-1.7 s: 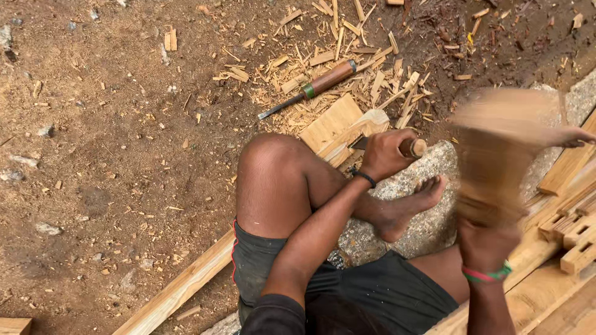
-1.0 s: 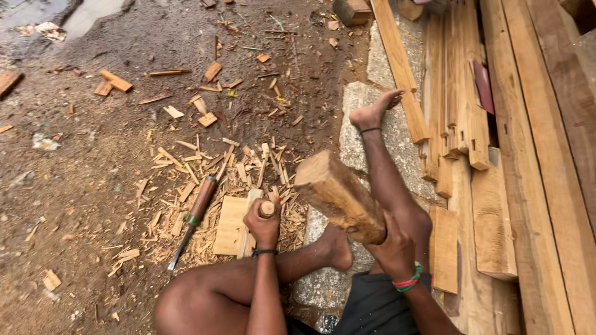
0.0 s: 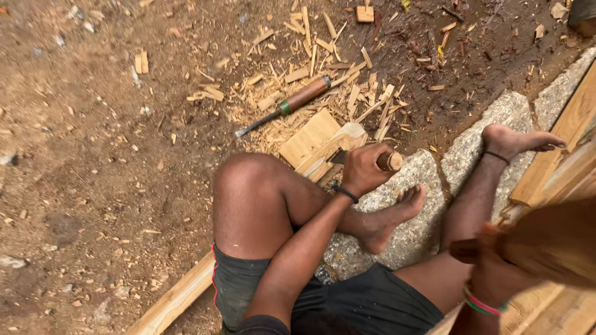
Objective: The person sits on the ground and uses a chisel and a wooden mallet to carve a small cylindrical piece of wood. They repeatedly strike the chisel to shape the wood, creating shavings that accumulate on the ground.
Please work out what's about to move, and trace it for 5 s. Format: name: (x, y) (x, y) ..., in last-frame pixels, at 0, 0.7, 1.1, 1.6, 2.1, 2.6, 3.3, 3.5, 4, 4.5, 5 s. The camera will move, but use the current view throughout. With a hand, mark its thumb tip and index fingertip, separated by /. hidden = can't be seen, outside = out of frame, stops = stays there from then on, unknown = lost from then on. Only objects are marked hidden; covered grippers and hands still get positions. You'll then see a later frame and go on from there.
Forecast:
wooden mallet: (549, 244) (517, 177) (490, 158) (508, 147) (477, 193) (499, 173) (414, 176) (432, 177) (399, 176) (416, 155) (521, 142)
wide flat chisel with wooden handle: (371, 160) (381, 165) (373, 160) (351, 149) (334, 145) (334, 158) hidden hidden hidden hidden (376, 148)
left hand: (399, 160)/(391, 155) (419, 175)/(408, 170) (403, 157)/(395, 159) (378, 142)/(368, 145) (355, 137)/(348, 143) (355, 152)/(348, 156) (347, 155)/(344, 141) (342, 159)/(342, 152) (345, 159)/(340, 150) (382, 168)/(377, 144) (401, 161)/(390, 154)
right hand: (484, 226)/(531, 225) (461, 222)/(485, 219) (439, 202)/(468, 193) (451, 196)/(479, 185) (443, 228)/(471, 218) (464, 212)/(501, 206) (465, 193)/(490, 173) (490, 200)/(516, 180) (447, 198)/(456, 186) (437, 209)/(469, 181) (486, 197)/(549, 189)

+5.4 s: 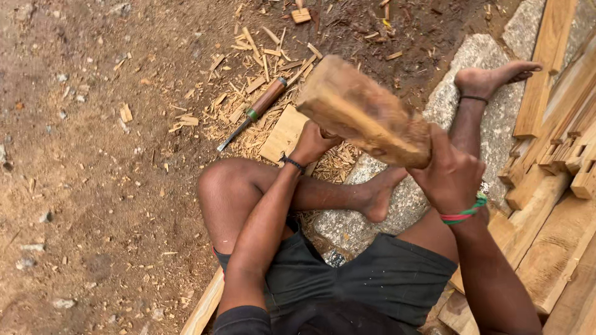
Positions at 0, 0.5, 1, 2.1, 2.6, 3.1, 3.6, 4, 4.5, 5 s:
wooden mallet: (371, 116) (364, 128) (568, 185) (538, 152) (440, 120) (359, 136) (437, 138) (384, 149) (380, 142) (380, 152)
wide flat chisel with wooden handle: (328, 128) (330, 129) (332, 130) (331, 125) (333, 132) (327, 128) (320, 124) (340, 134) (327, 122) (316, 120)
left hand: (345, 138)/(338, 129) (343, 140)/(338, 126) (349, 145)/(344, 135) (350, 142)/(345, 133) (352, 145)/(349, 134) (348, 147)/(348, 125) (345, 116)/(333, 114) (379, 141)/(372, 136) (359, 122)/(352, 117) (341, 110)/(329, 108)
right hand: (405, 162)/(438, 122) (394, 174)/(419, 142) (512, 172)/(557, 171) (460, 161)/(490, 156) (415, 181)/(448, 157) (387, 185)/(412, 148) (390, 184)/(394, 180) (365, 198)/(372, 189) (367, 194)/(369, 191) (367, 192)/(375, 182)

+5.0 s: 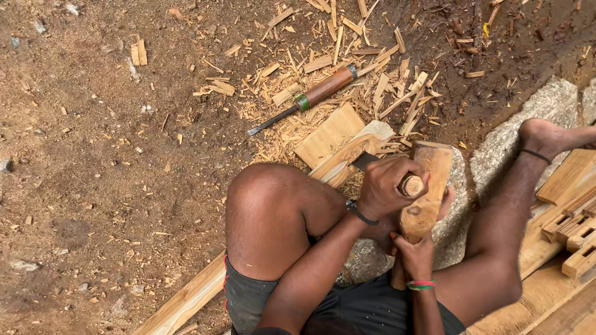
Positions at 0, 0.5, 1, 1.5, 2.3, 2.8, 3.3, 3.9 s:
wooden mallet: (425, 195) (555, 273) (576, 326) (550, 201) (424, 220) (398, 194) (392, 199) (499, 206)
wide flat chisel with wooden handle: (391, 175) (394, 157) (396, 163) (392, 173) (395, 161) (398, 157) (391, 161) (394, 151)
left hand: (429, 177)/(416, 170) (433, 154)/(418, 146) (435, 168)/(425, 158) (430, 177)/(423, 167) (425, 179)/(414, 168) (428, 168)/(417, 161) (415, 171)/(405, 163) (414, 167)/(402, 159)
right hand: (397, 233)/(408, 224) (484, 234)/(519, 220) (471, 277)/(509, 262) (474, 260)/(502, 254) (390, 251)/(390, 251) (374, 230)/(378, 224) (370, 232)/(380, 222) (445, 247)/(464, 234)

